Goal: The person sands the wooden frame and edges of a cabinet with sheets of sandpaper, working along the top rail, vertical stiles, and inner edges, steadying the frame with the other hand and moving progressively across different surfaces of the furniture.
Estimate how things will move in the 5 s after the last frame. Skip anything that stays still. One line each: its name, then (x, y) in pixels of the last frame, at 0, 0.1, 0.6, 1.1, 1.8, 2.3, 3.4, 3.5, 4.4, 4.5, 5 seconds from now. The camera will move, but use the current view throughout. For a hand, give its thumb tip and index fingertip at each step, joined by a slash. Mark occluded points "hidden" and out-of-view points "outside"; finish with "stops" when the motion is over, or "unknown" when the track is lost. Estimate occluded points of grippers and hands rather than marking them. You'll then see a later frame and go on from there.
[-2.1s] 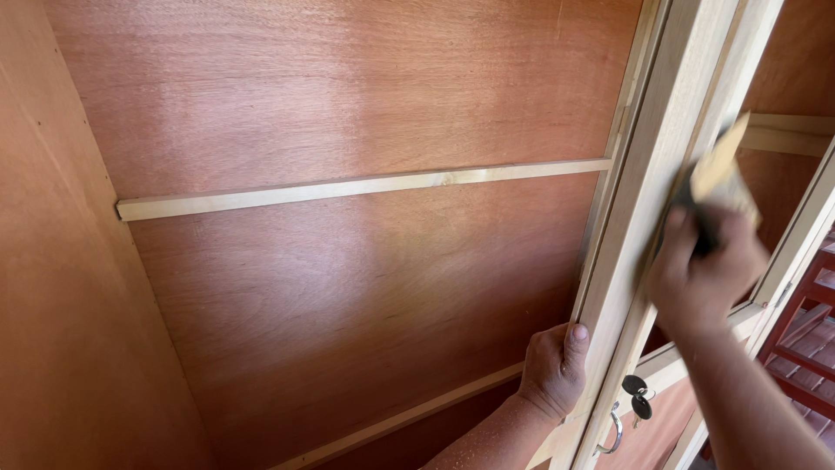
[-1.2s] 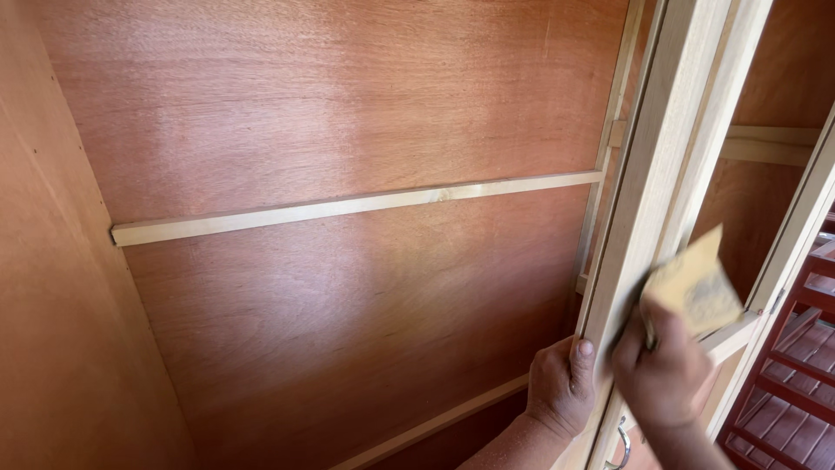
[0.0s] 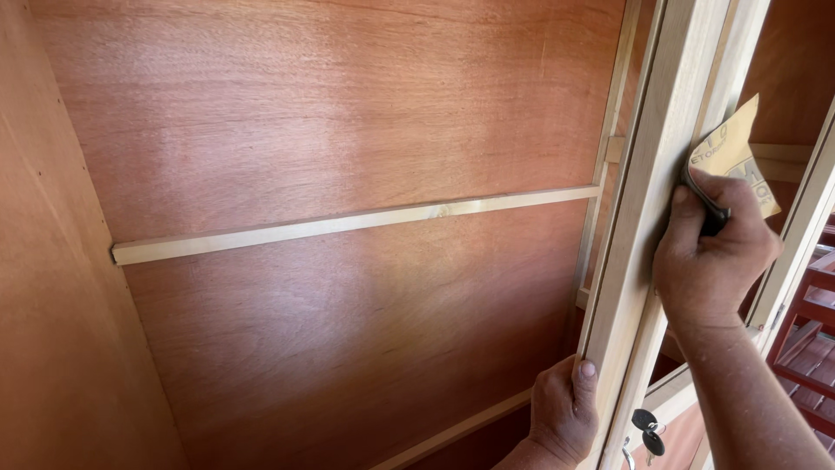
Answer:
folded yellow and black sandpaper sheet: (728, 166) (718, 215) (733, 143) (749, 72) (759, 54) hidden (664, 250) (666, 247) (498, 465) (497, 451) (448, 460)
left hand: (589, 358)/(595, 388) (589, 358)/(596, 383) (583, 352)/(594, 371) (683, 105)/(645, 103) (677, 112)/(645, 125) (669, 117)/(643, 135) (577, 279)/(568, 274) (568, 288)/(564, 291) (510, 382)/(503, 375) (464, 395)/(457, 389) (332, 431)/(320, 462)
right hand: (689, 210)/(684, 208) (674, 255)/(676, 251) (692, 193)/(686, 189) (694, 118)/(697, 118) (714, 89)/(712, 87) outside (606, 291)/(610, 272) (611, 275)/(640, 239) outside outside/(441, 450) outside

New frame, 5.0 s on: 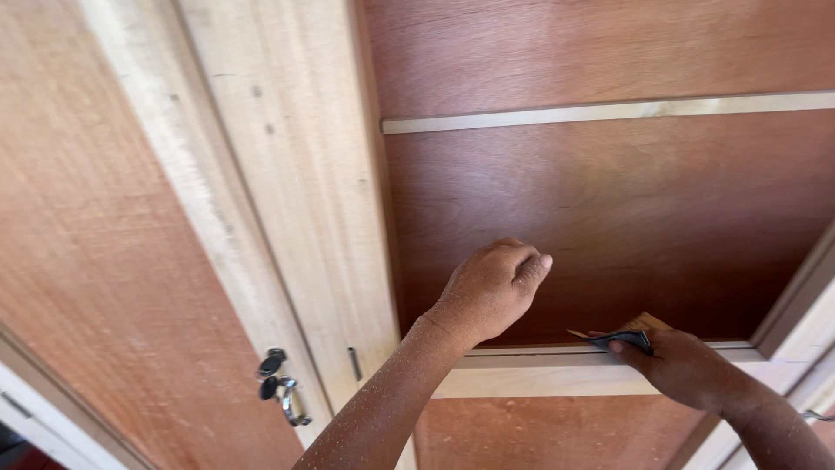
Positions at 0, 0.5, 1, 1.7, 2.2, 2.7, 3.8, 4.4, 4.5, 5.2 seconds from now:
folded yellow and black sandpaper sheet: (631, 336) (566, 345) (550, 333) (512, 382) (506, 383) (579, 367) (755, 402) (649, 420) (565, 432) (575, 410)
left hand: (552, 257)/(535, 280) (507, 249)/(510, 269) (510, 241)/(522, 258) (525, 250)/(534, 274) (529, 253)/(532, 276) (534, 277)/(535, 306) (554, 368)/(527, 379) (549, 332)/(538, 356) (549, 329)/(539, 356) (547, 330)/(549, 357)
right hand: (597, 345)/(603, 350) (534, 346)/(540, 355) (516, 372)/(506, 331) (479, 407)/(473, 376) (464, 395)/(446, 374) (553, 390)/(559, 355) (725, 387)/(730, 374) (644, 404)/(678, 393) (590, 414)/(622, 402) (561, 395)/(555, 387)

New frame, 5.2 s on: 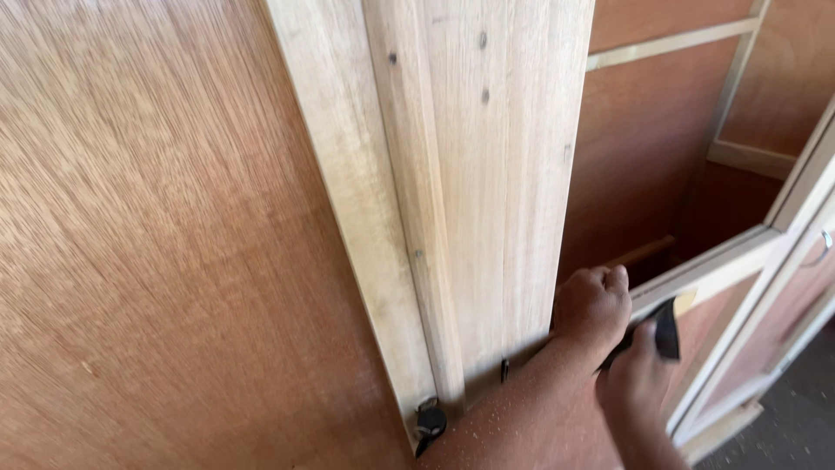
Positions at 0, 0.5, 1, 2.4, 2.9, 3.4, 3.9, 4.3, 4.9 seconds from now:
folded yellow and black sandpaper sheet: (663, 326) (625, 345) (653, 328) (692, 305) (680, 313) (671, 324) (694, 311) (753, 282) (724, 302)
left hand: (618, 266)/(619, 291) (617, 267)/(627, 299) (629, 260)/(640, 284) (628, 271)/(627, 300) (630, 275)/(623, 293) (613, 255)/(623, 290) (627, 251)/(629, 290) (645, 245)/(640, 287) (706, 238)/(690, 268)
right hand: (648, 318)/(629, 316) (590, 349)/(588, 329) (596, 345)/(613, 323) (670, 309)/(676, 299) (662, 323)/(687, 301) (659, 324)/(675, 301) (680, 305)/(686, 292) (729, 284)/(714, 287) (699, 314)/(720, 287)

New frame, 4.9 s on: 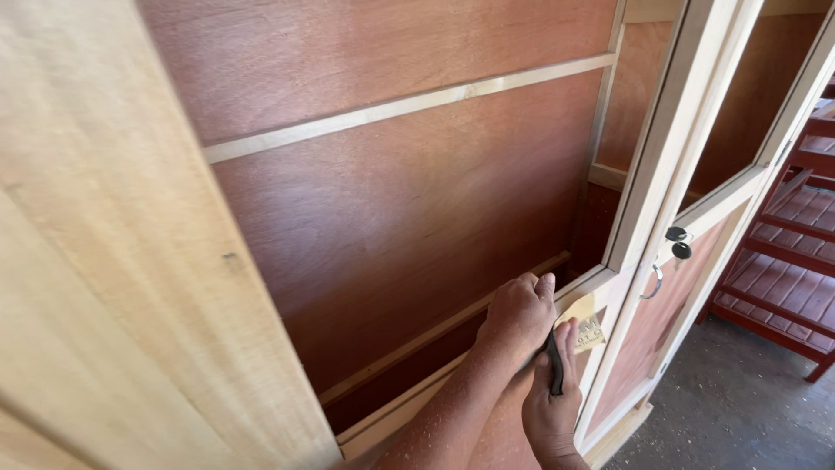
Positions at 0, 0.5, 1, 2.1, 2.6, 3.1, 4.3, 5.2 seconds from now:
folded yellow and black sandpaper sheet: (574, 333) (669, 261) (655, 291) (696, 259) (687, 280) (743, 169) (683, 285) (685, 288)
left hand: (547, 275)/(540, 302) (571, 278)/(553, 303) (609, 275)/(590, 284) (630, 263)/(609, 245) (629, 256)/(611, 239) (630, 261)/(610, 240) (629, 258)/(612, 243) (629, 254)/(612, 242)
right hand: (553, 347)/(571, 318) (618, 287)/(638, 250) (619, 290)/(637, 260) (653, 251)/(664, 247) (645, 274)/(648, 271) (685, 189)/(687, 189) (650, 263)/(657, 261) (638, 276)/(642, 267)

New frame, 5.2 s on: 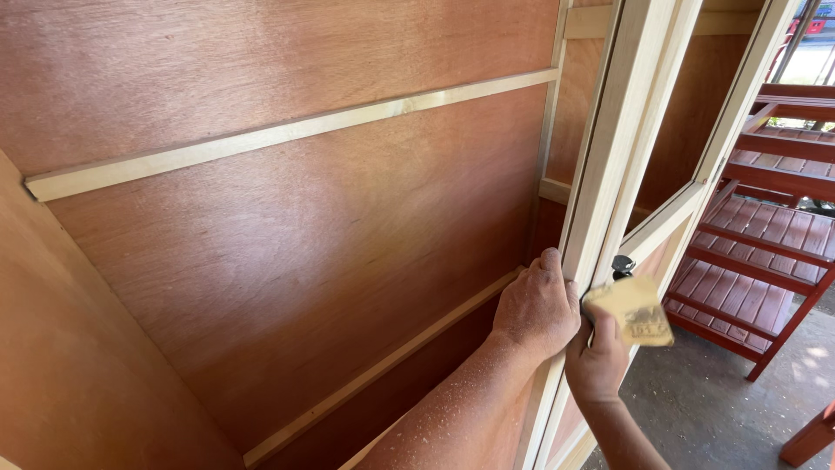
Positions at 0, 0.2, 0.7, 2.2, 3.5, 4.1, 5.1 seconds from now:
folded yellow and black sandpaper sheet: (629, 313) (650, 256) (652, 255) (611, 323) (600, 347) (609, 289) (559, 319)
left hand: (572, 281)/(555, 268) (570, 280)/(555, 268) (567, 276)/(554, 270) (572, 281)/(557, 270) (545, 308)/(514, 316) (541, 302)/(516, 304) (534, 297)/(521, 273)
right hand: (583, 300)/(587, 292) (602, 262)/(605, 259) (603, 260)/(607, 258) (580, 330)/(582, 306) (559, 345)/(556, 337) (561, 304)/(560, 298) (531, 345)/(531, 335)

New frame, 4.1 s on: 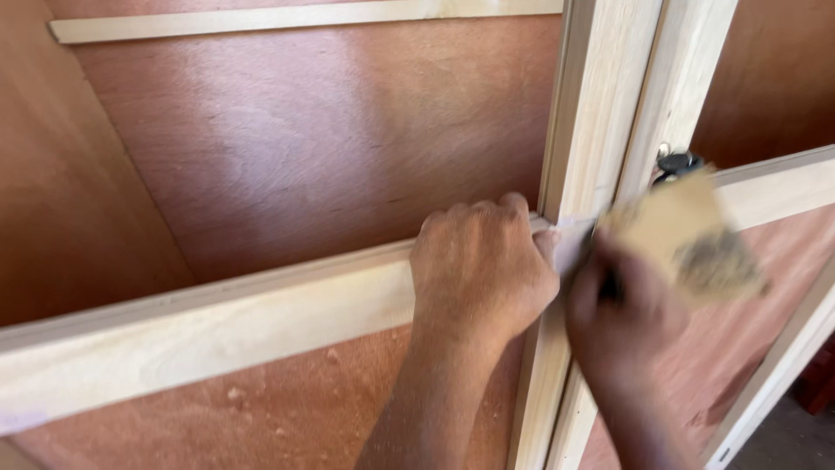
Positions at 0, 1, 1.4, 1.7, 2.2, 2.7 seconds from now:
folded yellow and black sandpaper sheet: (678, 242) (612, 306) (614, 342) (597, 311) (568, 335) (570, 276)
left hand: (545, 232)/(511, 234) (539, 226)/(522, 186) (532, 226)/(516, 185) stops
right hand: (594, 257)/(591, 246) (564, 333)/(566, 319) (567, 357)/(571, 343) (550, 338)/(545, 328) (552, 372)/(542, 356) (582, 303)/(572, 296)

